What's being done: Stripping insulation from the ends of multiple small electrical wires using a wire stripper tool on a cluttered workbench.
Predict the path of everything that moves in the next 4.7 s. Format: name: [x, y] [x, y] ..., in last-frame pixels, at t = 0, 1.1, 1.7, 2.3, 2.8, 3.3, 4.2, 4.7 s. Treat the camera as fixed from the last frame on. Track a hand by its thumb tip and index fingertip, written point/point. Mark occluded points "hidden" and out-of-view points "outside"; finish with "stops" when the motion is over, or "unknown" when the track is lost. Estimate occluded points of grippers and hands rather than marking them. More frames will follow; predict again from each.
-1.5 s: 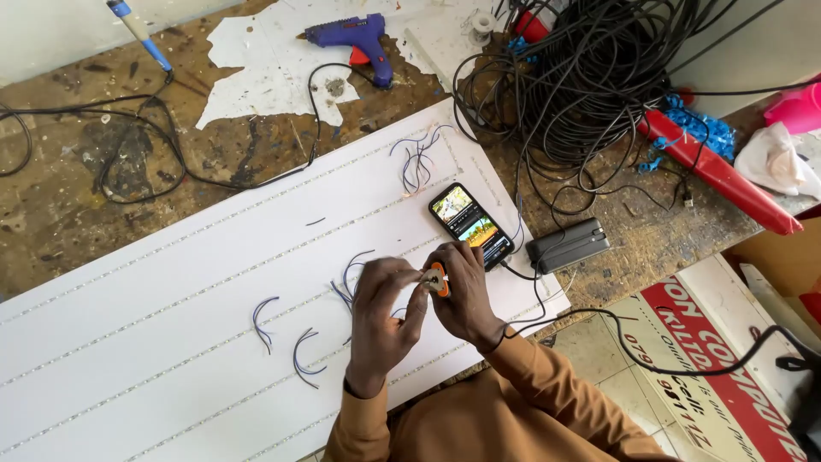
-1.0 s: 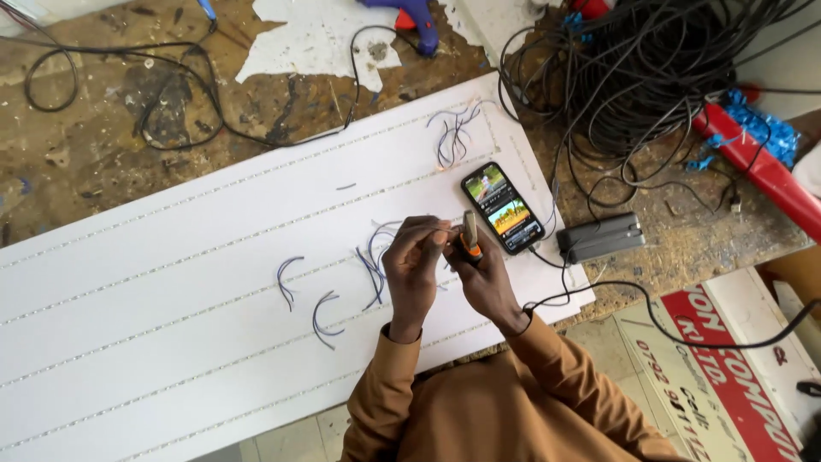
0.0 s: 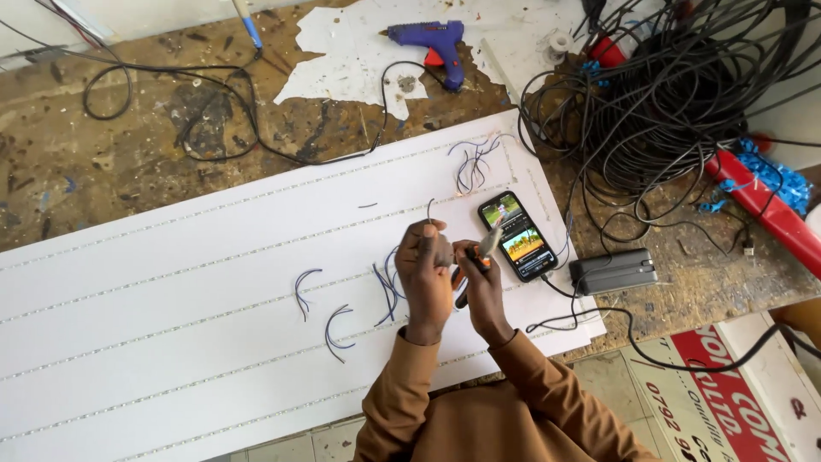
orange and black pliers: [482, 254] [456, 262] [464, 259] [447, 259] [471, 257] [459, 280] [499, 255] [449, 249]
short dark wire: [430, 212] [442, 260] [449, 244] [431, 252] [405, 243] [456, 196] hidden hidden
left hand: [428, 229]/[447, 233] [443, 262]/[446, 271] [453, 253]/[457, 253] [411, 236]/[425, 251] [385, 240]/[396, 249] [454, 195]/[459, 196] [392, 254]/[398, 253] [401, 235]/[409, 232]
right hand: [457, 251]/[455, 252] [442, 275]/[436, 268] [450, 285]/[440, 270] [429, 275]/[432, 270] [452, 261]/[453, 258] [447, 277]/[448, 275] [476, 260]/[474, 244] [427, 260]/[422, 237]

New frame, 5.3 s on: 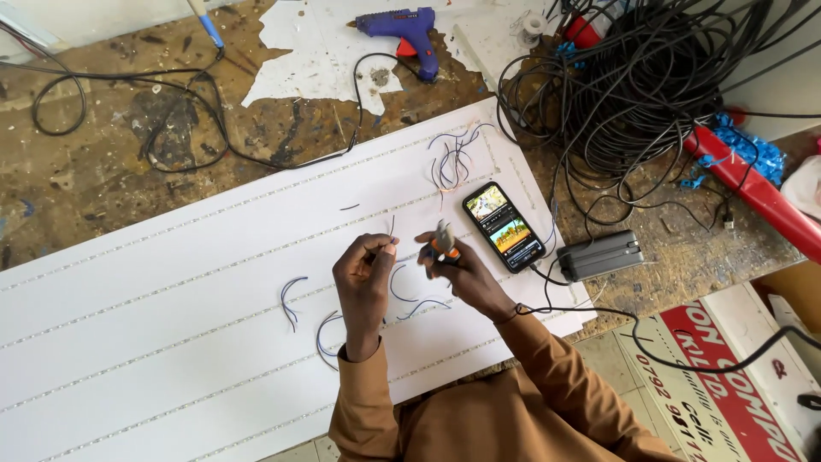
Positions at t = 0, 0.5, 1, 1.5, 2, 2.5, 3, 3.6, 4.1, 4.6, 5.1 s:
orange and black pliers: [445, 245] [458, 259] [465, 271] [460, 267] [458, 252] [437, 253] [482, 226] [446, 246] [447, 252] [459, 246] [446, 255]
short blue wire: [391, 231] [445, 260] [448, 254] [439, 250] [423, 237] [394, 210] [367, 208] [434, 221] [453, 235] [434, 227] [407, 235]
short black wire: [387, 228] [387, 252] stops
left hand: [388, 245]/[398, 240] [447, 264]/[455, 266] [450, 276]/[458, 278] [444, 271]/[451, 274] [434, 245]/[443, 244] [408, 227]/[423, 244] [379, 217]/[392, 237] [422, 235]/[428, 237] [436, 255]/[437, 260] [442, 245]/[420, 247] [416, 245]/[426, 246]
right hand: [425, 260]/[417, 241] [444, 247]/[440, 241] [450, 253]/[450, 246] [441, 254]/[454, 241] [445, 256]/[447, 245] [429, 270]/[424, 252] [459, 222]/[466, 222] [431, 261]/[424, 243] [439, 276]/[427, 258] [440, 267]/[439, 261] [433, 278]/[431, 274]

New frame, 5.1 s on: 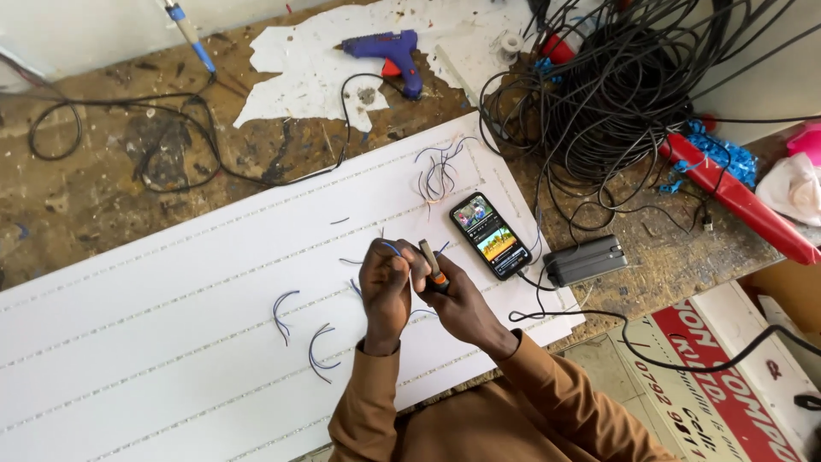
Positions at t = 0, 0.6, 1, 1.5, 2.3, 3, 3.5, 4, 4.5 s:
orange and black pliers: [434, 267] [428, 262] [450, 263] [418, 301] [443, 260] [447, 271] [454, 283] [454, 273] [444, 263]
short blue wire: [391, 248] [349, 229] [416, 200] hidden hidden hidden hidden hidden hidden
short black wire: [351, 262] [351, 262] [351, 262] [351, 262] [364, 237] [379, 254] [402, 261] [406, 255] [417, 239]
left hand: [400, 257]/[411, 258] [352, 230]/[362, 235] [413, 200]/[417, 205] [367, 229]/[365, 224] [382, 243]/[384, 232] [436, 273]/[440, 271] [443, 285]/[445, 291] [434, 278]/[419, 282] [416, 266]/[423, 258]
right hand: [422, 289]/[420, 286] [409, 259]/[414, 263] [432, 272]/[432, 269] [431, 305]/[415, 298] [424, 274]/[417, 267] [423, 269]/[421, 260] [433, 276]/[437, 258] [448, 265]/[443, 264] [426, 280]/[422, 268]

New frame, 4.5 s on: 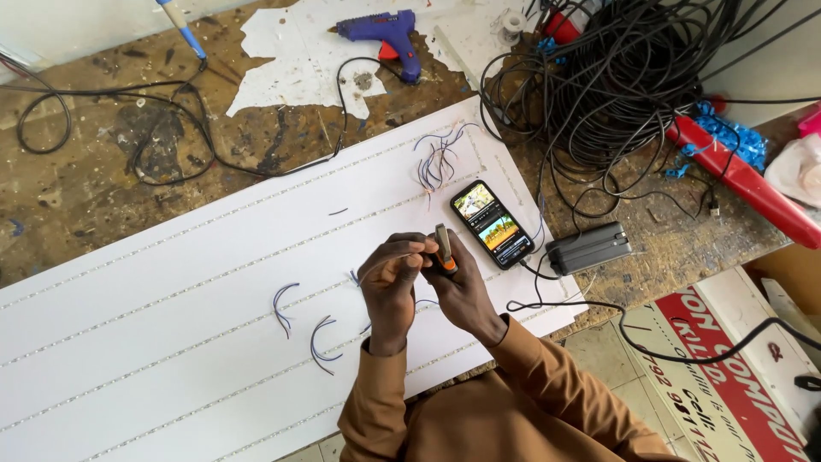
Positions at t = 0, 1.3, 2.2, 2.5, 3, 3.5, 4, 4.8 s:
orange and black pliers: [445, 250] [437, 263] [437, 237] [432, 245] [433, 238] [410, 245] [435, 234] [429, 289]
short black wire: [426, 246] [348, 209] [421, 226] [436, 231] [363, 235] [334, 265] [313, 239] [395, 185]
left hand: [417, 254]/[424, 246] [365, 221]/[379, 218] [423, 239]/[429, 244] [418, 249]/[420, 255] [409, 239]/[405, 234] [359, 256]/[374, 261] [330, 231]/[345, 242] [363, 237]/[364, 230]
right hand: [426, 267]/[422, 255] [413, 272]/[408, 255] [431, 271]/[416, 240] [426, 270]/[414, 254] [423, 264]/[412, 249] [400, 271]/[394, 261] [413, 233]/[423, 234] [435, 292]/[417, 278]

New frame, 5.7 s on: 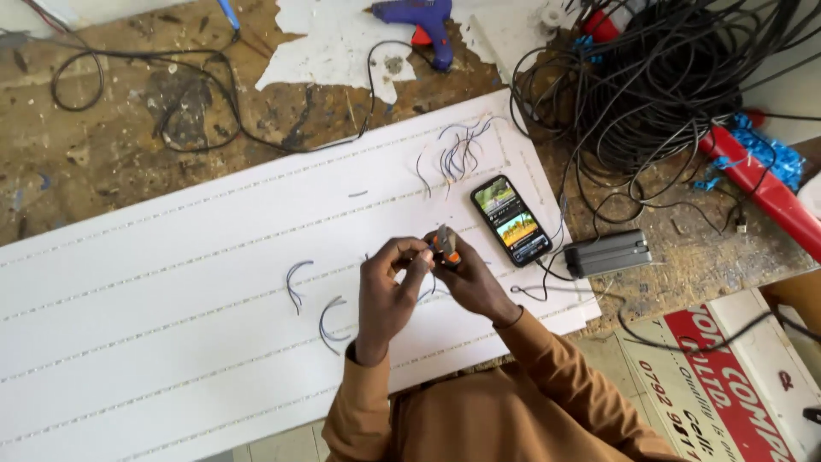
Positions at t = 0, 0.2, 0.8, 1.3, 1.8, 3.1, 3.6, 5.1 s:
orange and black pliers: [446, 248] [443, 252] [470, 271] [456, 250] [452, 248] [440, 232] [441, 236] [529, 188]
short blue wire: [428, 257] [429, 252] [448, 239] [402, 219] [371, 212] [417, 220] [390, 236] [404, 173]
left hand: [426, 253]/[428, 254] [433, 252]/[436, 251] [458, 275]/[465, 276] [425, 238]/[434, 230] [391, 221]/[403, 238] [422, 231]/[405, 205] [409, 238]/[421, 235] [409, 259]/[419, 256]
right hand: [429, 268]/[420, 245] [426, 266]/[420, 254] [450, 271]/[457, 243] [438, 254]/[440, 244] [436, 249]/[430, 250] [428, 255]/[420, 247] [422, 259]/[419, 253] [490, 194]/[515, 156]

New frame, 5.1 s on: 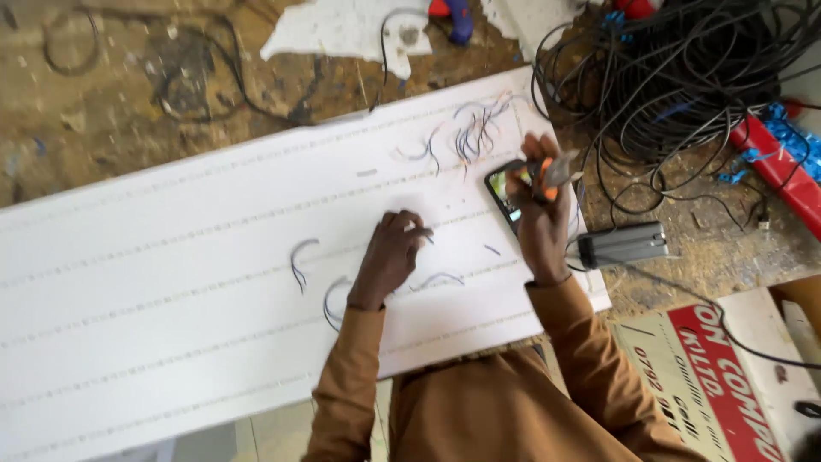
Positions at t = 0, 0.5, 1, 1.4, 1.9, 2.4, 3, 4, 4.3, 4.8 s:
orange and black pliers: [552, 176] [528, 230] [514, 237] [513, 228] [493, 242] [506, 253] [473, 241] [483, 219] [469, 217] [464, 220]
short blue wire: [439, 276] [439, 276] [439, 276] [456, 251] [497, 237] [510, 248] [431, 232] [403, 176] [469, 189] [478, 205]
left hand: [418, 242]/[428, 240] [466, 151]/[450, 111] [429, 257]/[431, 247] [455, 248]/[459, 252] [495, 239]/[498, 240] [504, 261]/[509, 257] [459, 233]/[464, 230] [418, 188]/[430, 180] [457, 207]/[462, 209] [457, 222]/[452, 224]
right hand: [509, 180]/[539, 141] [500, 241]/[500, 211] [489, 248]/[487, 220] [491, 237]/[486, 212] [467, 257]/[457, 235] [479, 255]/[486, 237] [456, 253]/[453, 244] [456, 220]/[448, 210] [453, 238]/[446, 216] [451, 237]/[449, 227]

